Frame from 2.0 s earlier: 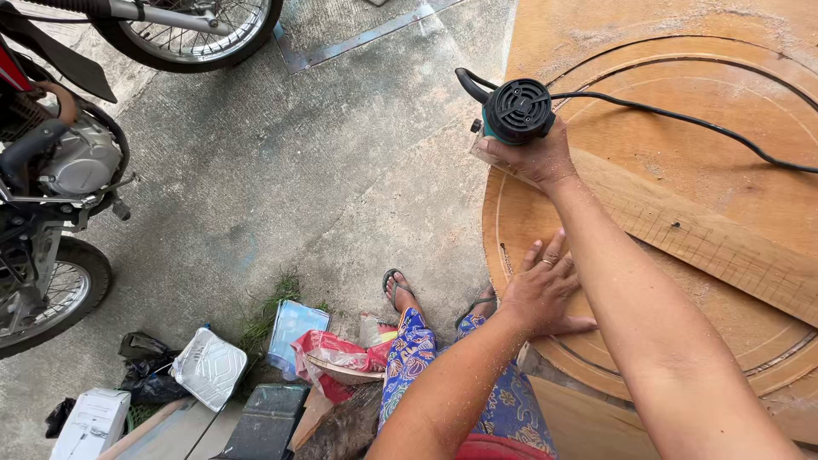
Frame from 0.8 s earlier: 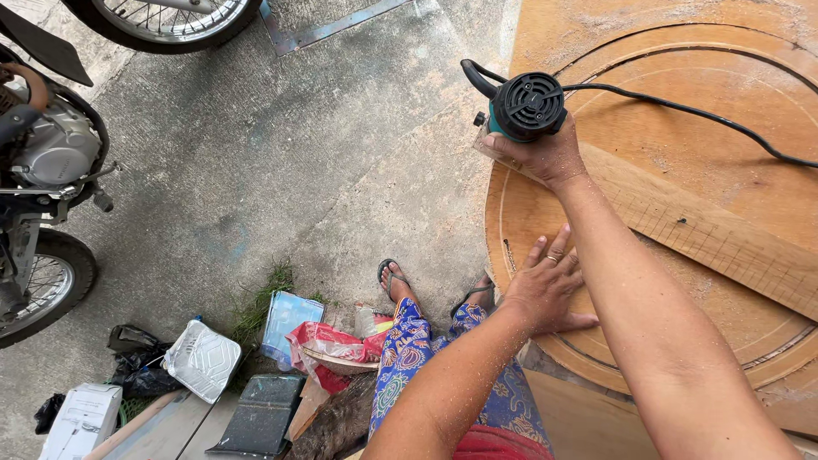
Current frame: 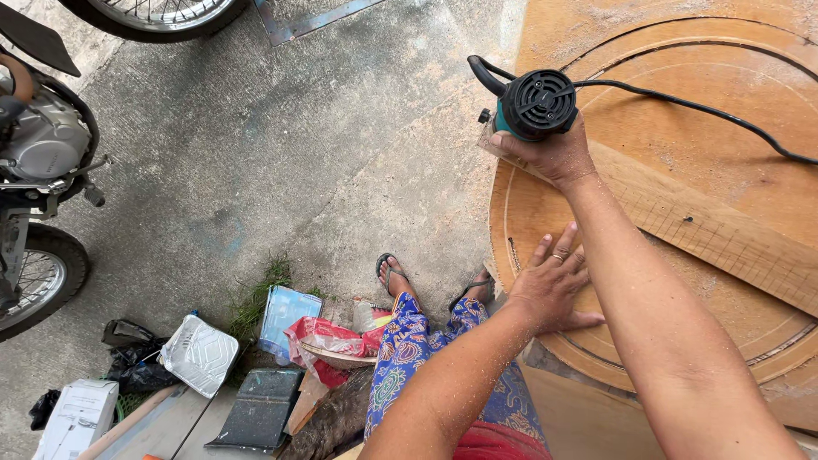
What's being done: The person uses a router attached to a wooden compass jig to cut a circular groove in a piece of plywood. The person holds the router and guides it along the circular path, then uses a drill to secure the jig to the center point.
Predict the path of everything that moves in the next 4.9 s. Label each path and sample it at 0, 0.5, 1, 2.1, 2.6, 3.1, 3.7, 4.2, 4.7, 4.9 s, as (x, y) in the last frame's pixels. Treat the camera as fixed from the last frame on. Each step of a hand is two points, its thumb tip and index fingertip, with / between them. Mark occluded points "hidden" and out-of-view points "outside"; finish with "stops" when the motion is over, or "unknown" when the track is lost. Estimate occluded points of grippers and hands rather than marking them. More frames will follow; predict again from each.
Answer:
long wooden compass jig strip: (689, 220) (675, 222) (673, 226) (666, 220) stops
left hand: (598, 325)/(600, 262) (611, 307)/(608, 246) (605, 309)/(610, 248) (606, 308)/(607, 248) stops

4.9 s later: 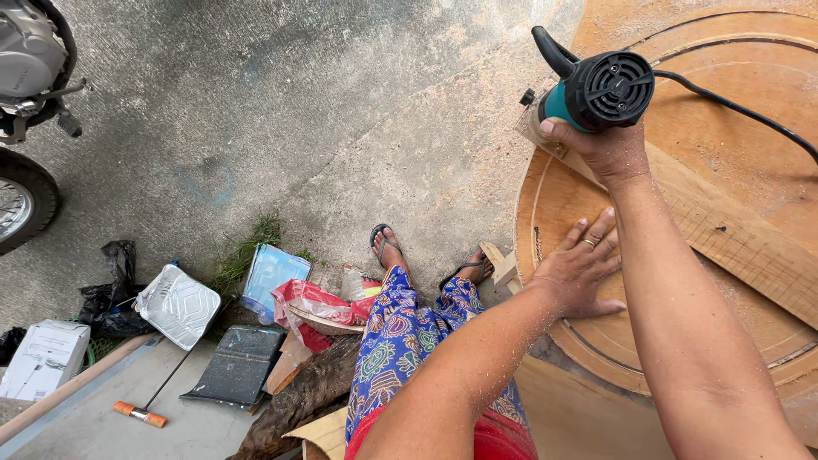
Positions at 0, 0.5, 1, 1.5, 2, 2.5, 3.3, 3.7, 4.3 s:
teal and black trim router: (596, 95) (594, 96) (594, 93) (578, 96) (579, 100) (583, 104) (591, 105) (586, 121) (566, 153)
long wooden compass jig strip: (721, 229) (722, 229) (740, 231) (780, 241) (778, 238) (779, 237) (741, 228) (734, 229) (742, 228)
left hand: (625, 309)/(631, 244) (627, 308)/(633, 245) (606, 293)/(619, 258) (657, 297)/(667, 270) (646, 297)/(656, 268) (636, 289)/(655, 261) (611, 295)/(619, 286) (618, 299)/(636, 285) (644, 307)/(645, 300)
right hand: (548, 126)/(585, 73) (546, 127)/(583, 74) (526, 128)/(565, 92) (538, 129)/(582, 82) (537, 135)/(580, 86) (539, 136)/(581, 93) (545, 136)/(571, 93) (540, 152)/(570, 102) (524, 181)/(545, 132)

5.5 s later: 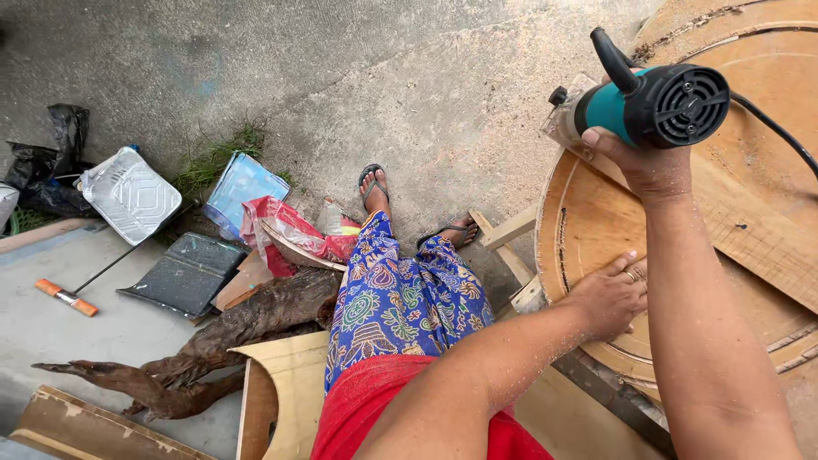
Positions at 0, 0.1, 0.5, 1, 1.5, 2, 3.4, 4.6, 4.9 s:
teal and black trim router: (649, 109) (643, 111) (621, 104) (633, 95) (616, 112) (591, 179) (634, 82) (638, 67) (626, 92)
long wooden compass jig strip: (741, 230) (742, 230) (779, 238) (762, 227) (750, 228) (761, 231) (776, 224) (809, 224) outside
left hand: (628, 334)/(652, 291) (629, 331)/(647, 292) (605, 334)/(627, 316) (621, 372)/(646, 339) (619, 371)/(651, 343) (617, 369)/(645, 343) (614, 372)/(629, 339) stops
right hand: (588, 135)/(636, 78) (587, 135)/(643, 81) (570, 132)/(610, 88) (580, 127)/(619, 79) (564, 146)/(597, 97) (543, 217)/(560, 150) (574, 103)/(595, 81) (595, 95)/(648, 36) (591, 110)/(630, 67)

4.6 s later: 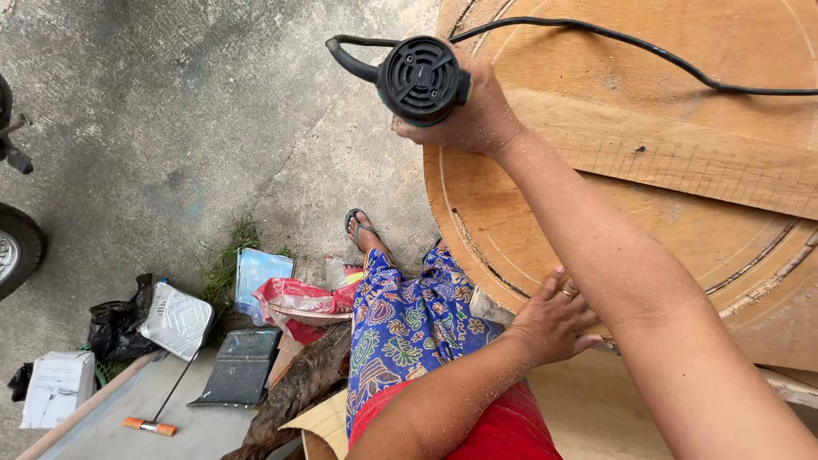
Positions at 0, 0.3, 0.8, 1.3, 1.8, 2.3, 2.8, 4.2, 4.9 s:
teal and black trim router: (421, 82) (416, 111) (417, 169) (407, 150) (410, 83) (417, 64) (420, 66) (448, 75) (445, 72)
long wooden compass jig strip: (652, 149) (652, 150) (651, 149) (680, 150) (684, 157) (670, 155) (692, 160) (817, 197) (792, 174)
left hand: (601, 340)/(607, 306) (600, 343)/(608, 306) (603, 344)/(600, 313) (598, 339)/(593, 317) (590, 334)/(598, 307) (591, 333)/(585, 316) (441, 161)/(422, 111) (434, 123)/(480, 18) (431, 119)/(479, 26)
right hand: (402, 120)/(410, 56) (398, 139)/(402, 92) (404, 203)/(396, 146) (400, 182)/(398, 126) (404, 119)/(412, 55) (401, 113)/(417, 41) (394, 113)/(448, 32) (502, 250)/(529, 229) (492, 254)/(508, 228)

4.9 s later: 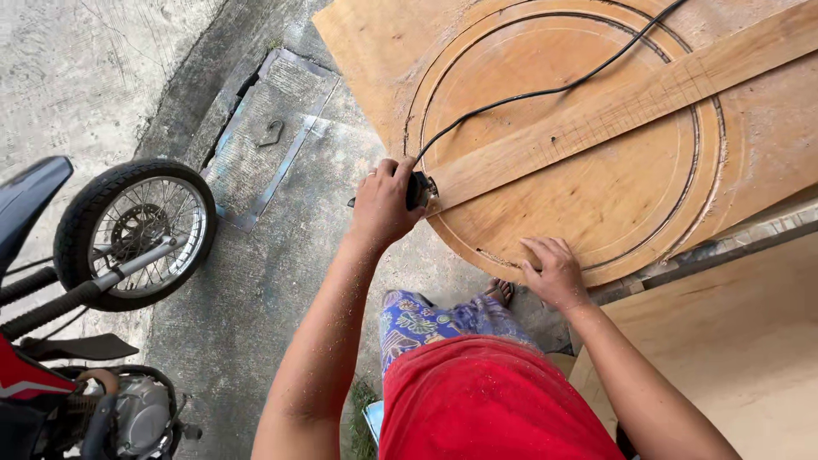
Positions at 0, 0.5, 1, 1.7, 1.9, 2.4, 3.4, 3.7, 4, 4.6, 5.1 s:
long wooden compass jig strip: (620, 106) (563, 135) (550, 143) (547, 147) (555, 142) stops
left hand: (423, 215)/(414, 162) (407, 221)/(419, 162) (409, 220)/(423, 162) (398, 214)/(407, 153) (403, 168)/(404, 143) (435, 436)/(507, 404) (592, 275)/(592, 255) (557, 293)/(557, 276) (452, 283)/(459, 275) (421, 333)/(462, 307) (358, 249)/(362, 235)
right hand: (524, 265)/(519, 242) (486, 271)/(502, 254) (446, 316)/(457, 300) (459, 373)/(470, 371) (497, 312)/(498, 307) (493, 214)/(513, 198) (480, 283)/(466, 247) (392, 297)/(391, 250) (579, 302)/(596, 291) (485, 259)/(440, 234) (493, 296)/(482, 289)

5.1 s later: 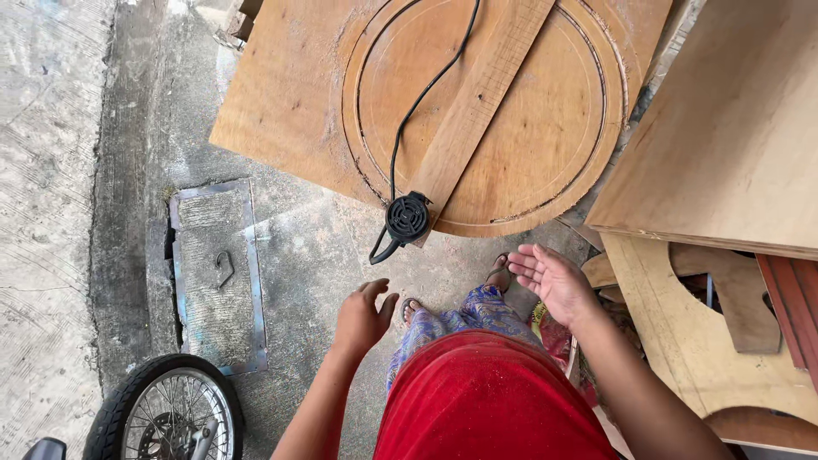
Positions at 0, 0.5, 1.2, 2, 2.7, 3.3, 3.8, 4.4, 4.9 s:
long wooden compass jig strip: (482, 97) (482, 97) (494, 76) (498, 64) (505, 52) (477, 95) stops
plywood sheet with circular grooves: (441, 84) (441, 84) (462, 62) (473, 48) (475, 46) (446, 73) (424, 73) stops
left hand: (395, 297)/(388, 283) (421, 262)/(381, 234) (434, 218)/(389, 204) (430, 210)/(388, 209) (429, 246)/(396, 235) (316, 200)/(322, 211) (320, 180)/(325, 189) (315, 179)/(320, 187) (317, 184)/(325, 192)
right hand: (535, 246)/(520, 249) (510, 230)/(500, 230) (580, 177)/(597, 174) (606, 138)/(626, 134) (515, 228)/(509, 241) (497, 219)/(488, 230) (491, 206)/(496, 209) (495, 209)/(500, 212) (493, 212)/(503, 214)

